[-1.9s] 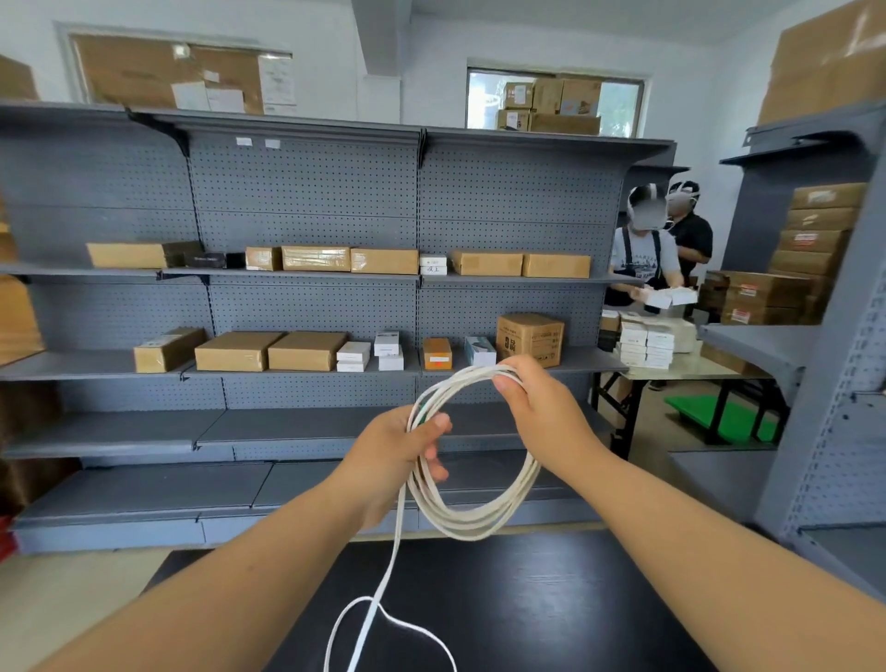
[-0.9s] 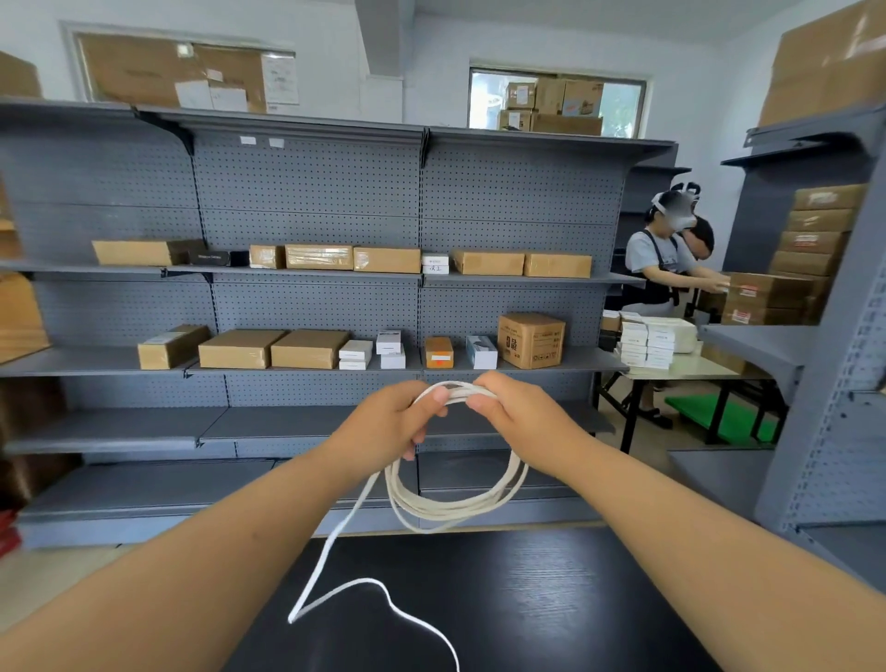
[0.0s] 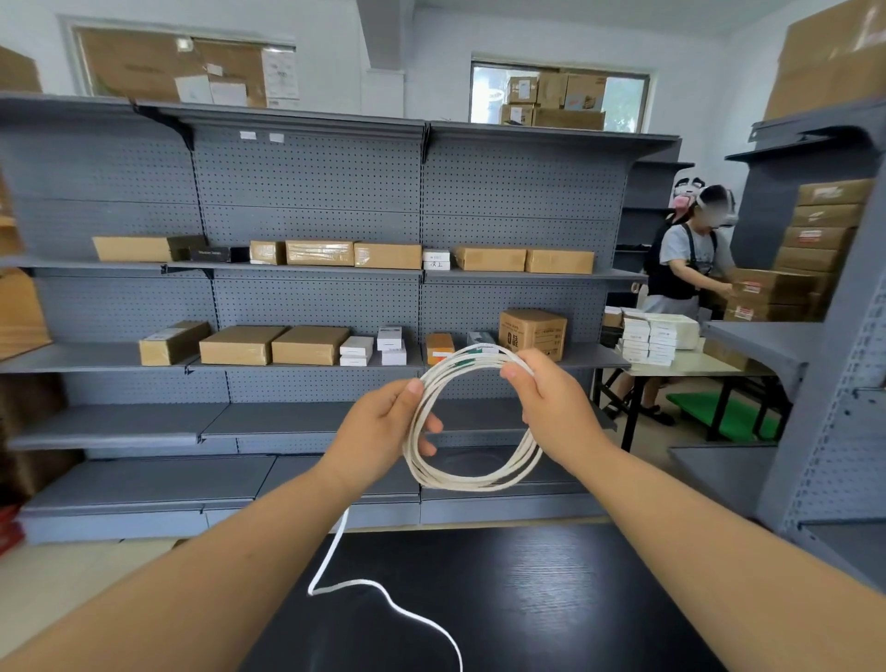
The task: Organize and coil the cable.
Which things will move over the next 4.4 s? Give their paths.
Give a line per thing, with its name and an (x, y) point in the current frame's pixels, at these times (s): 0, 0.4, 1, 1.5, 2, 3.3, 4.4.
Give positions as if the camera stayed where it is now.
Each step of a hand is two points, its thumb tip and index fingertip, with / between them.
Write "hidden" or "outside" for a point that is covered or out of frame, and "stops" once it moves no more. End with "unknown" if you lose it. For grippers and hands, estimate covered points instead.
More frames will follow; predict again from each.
white cable: (473, 418) (469, 417) (460, 432) (468, 438) (457, 422) (457, 429) (442, 445)
left hand: (416, 378)/(436, 402) (415, 375)/(442, 393) (439, 371)/(434, 390) (428, 385)/(440, 415) (415, 367)/(407, 387) (417, 392)/(425, 405) (436, 380)/(431, 393)
right hand: (506, 361)/(504, 381) (504, 356)/(500, 377) (473, 374)/(463, 365) (482, 369)/(483, 382) (492, 366)/(486, 392) (494, 358)/(480, 379) (463, 384)/(459, 386)

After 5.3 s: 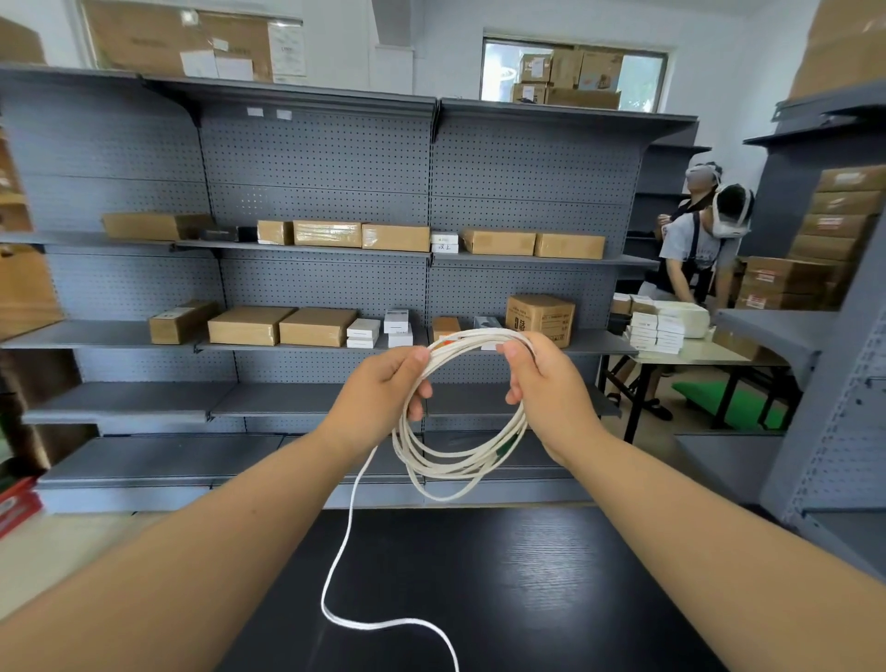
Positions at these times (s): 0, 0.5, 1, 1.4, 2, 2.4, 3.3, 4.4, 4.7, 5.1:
white cable: (462, 412) (459, 408) (456, 404) (453, 414) (474, 406) (475, 393) (471, 378) (473, 414) (486, 408) (481, 400)
left hand: (425, 345)/(432, 386) (434, 350)/(446, 388) (452, 342)/(463, 380) (451, 353)/(430, 382) (433, 374)/(453, 394) (425, 366)/(445, 379) (415, 335)/(437, 349) (447, 349)/(451, 372) (430, 374)/(444, 381) (418, 360)/(434, 378)
right hand: (508, 338)/(492, 343) (504, 341)/(487, 348) (496, 339)/(478, 335) (478, 351)/(478, 373) (502, 329)/(498, 347) (513, 321)/(505, 334) (535, 321)/(523, 355) (481, 346)/(477, 354) (506, 337)/(500, 349) (511, 330)/(507, 347)

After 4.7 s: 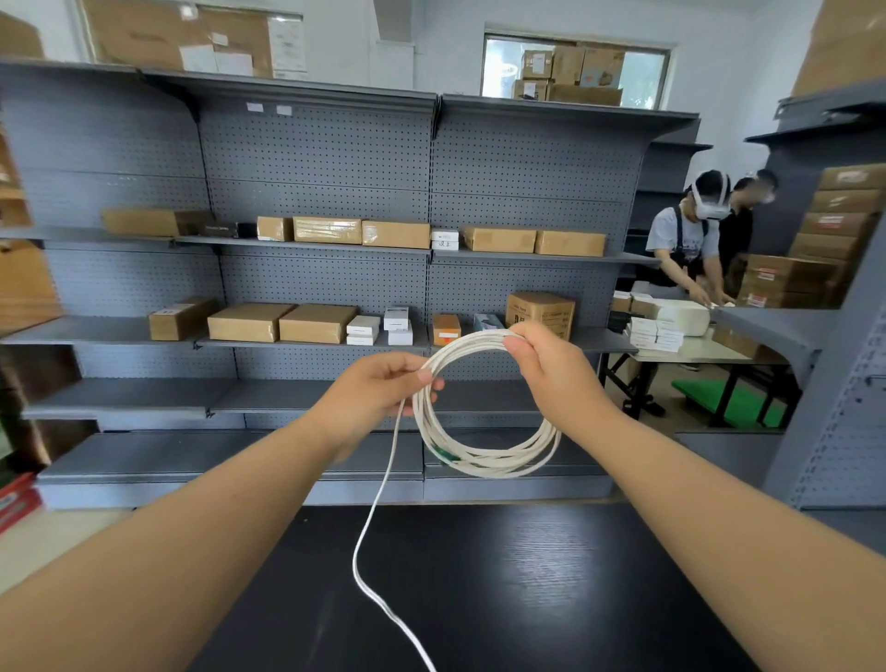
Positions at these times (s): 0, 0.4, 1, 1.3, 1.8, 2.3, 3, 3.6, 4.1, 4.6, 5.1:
white cable: (486, 405) (481, 397) (471, 396) (460, 392) (459, 414) (475, 400) (477, 379) (459, 398) (449, 413) (460, 421) (459, 402)
left hand: (430, 371)/(444, 378) (418, 357)/(434, 375) (422, 342)/(426, 356) (423, 328)/(412, 354) (449, 343)/(436, 361) (442, 362)/(443, 384) (427, 341)/(438, 360) (448, 341)/(441, 349) (439, 342)/(431, 371) (426, 341)/(435, 378) (424, 347)/(437, 363)
right hand: (506, 333)/(500, 346) (511, 327)/(507, 344) (518, 337)/(505, 354) (510, 342)/(494, 336) (479, 349)/(468, 350) (506, 327)/(496, 343) (534, 321)/(509, 332) (497, 335)/(496, 317) (471, 351)/(473, 359) (474, 352)/(472, 362) (502, 350)/(501, 376)

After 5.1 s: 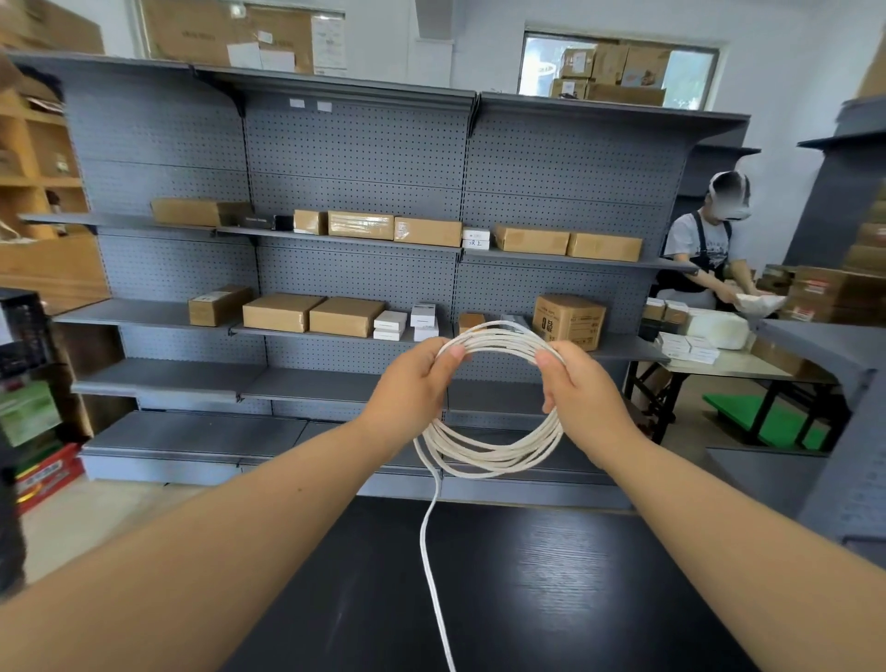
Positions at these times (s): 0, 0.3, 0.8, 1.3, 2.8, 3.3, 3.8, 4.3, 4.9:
white cable: (491, 400) (479, 418) (487, 429) (501, 381) (478, 382) (475, 439) (490, 418) (494, 420) (496, 423)
left hand: (459, 343)/(472, 360) (481, 351)/(471, 376) (485, 375)/(476, 381) (461, 358)/(461, 377) (459, 316)/(449, 333) (481, 362)/(467, 380) (462, 364)/(470, 381) (455, 353)/(462, 396) (454, 355)/(475, 371)
right hand: (537, 350)/(535, 376) (500, 366)/(507, 318) (497, 362)/(495, 365) (541, 319)/(531, 321) (516, 336)/(528, 308) (493, 360)/(484, 357) (520, 336)/(509, 335) stops

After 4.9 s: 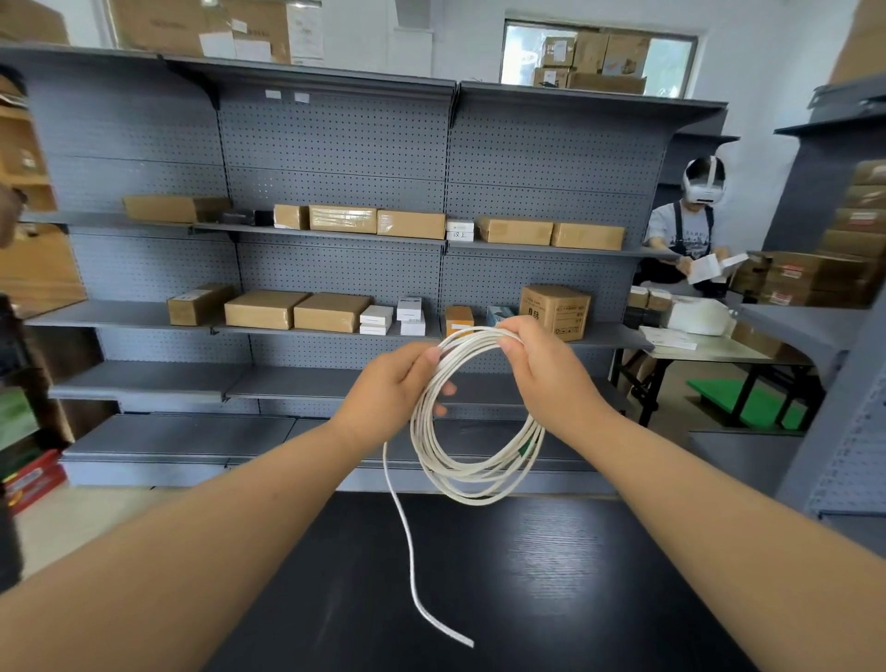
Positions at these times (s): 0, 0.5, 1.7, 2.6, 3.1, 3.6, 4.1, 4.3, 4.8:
white cable: (478, 414) (479, 395) (469, 409) (467, 412) (477, 423) (478, 428) (482, 431) (484, 416) (479, 404)
left hand: (434, 347)/(456, 363) (432, 347)/(453, 369) (441, 355)/(451, 384) (448, 344)/(446, 369) (460, 353)/(458, 379) (462, 361)/(459, 386) (467, 363)/(472, 387) (453, 358)/(468, 382) (443, 342)/(452, 365)
right hand: (499, 329)/(490, 326) (527, 319)/(515, 318) (508, 344)/(497, 344) (492, 368)/(489, 371) (493, 341)/(487, 366) (499, 345)/(483, 370) (489, 359)/(487, 372) (506, 344)/(504, 360) (526, 342)/(514, 364)

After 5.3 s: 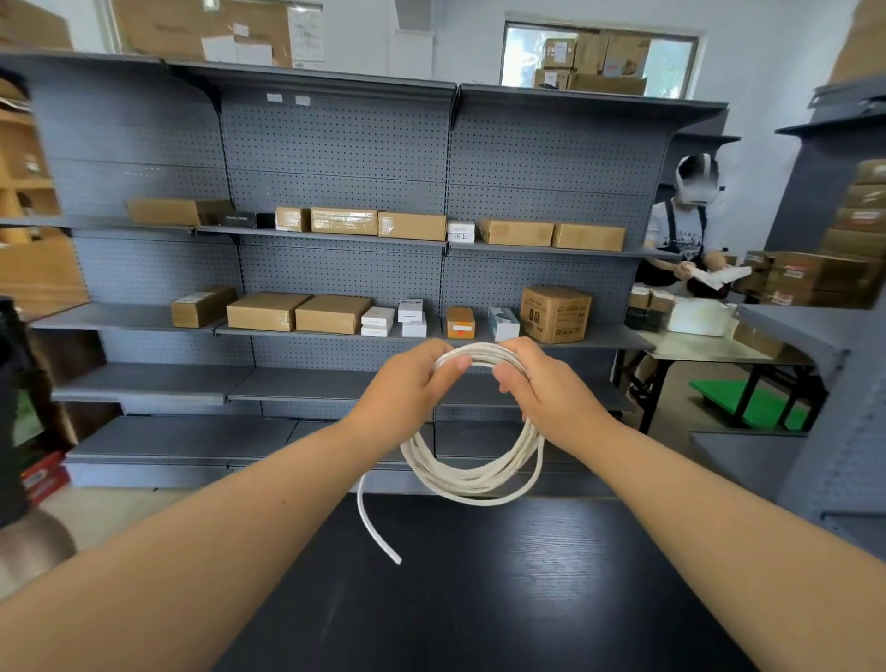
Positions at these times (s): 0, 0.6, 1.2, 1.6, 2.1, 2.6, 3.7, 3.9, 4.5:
white cable: (473, 423) (479, 404) (464, 421) (463, 429) (472, 406) (459, 400) (474, 393) (471, 396) (462, 392)
left hand: (464, 354)/(456, 376) (449, 350)/(450, 374) (461, 353)/(445, 365) (458, 362)/(449, 371) (450, 356)/(446, 358) (447, 342)/(432, 344) (443, 346)/(447, 353) (424, 315)/(425, 361) (418, 303)/(389, 353)
right hand: (493, 363)/(484, 351) (520, 329)/(511, 337) (490, 346)/(484, 328) (488, 350)/(492, 371) (519, 327)/(505, 345) (497, 343)/(510, 297) (518, 332)/(510, 343) (516, 340)/(506, 350) (496, 362)/(496, 348)

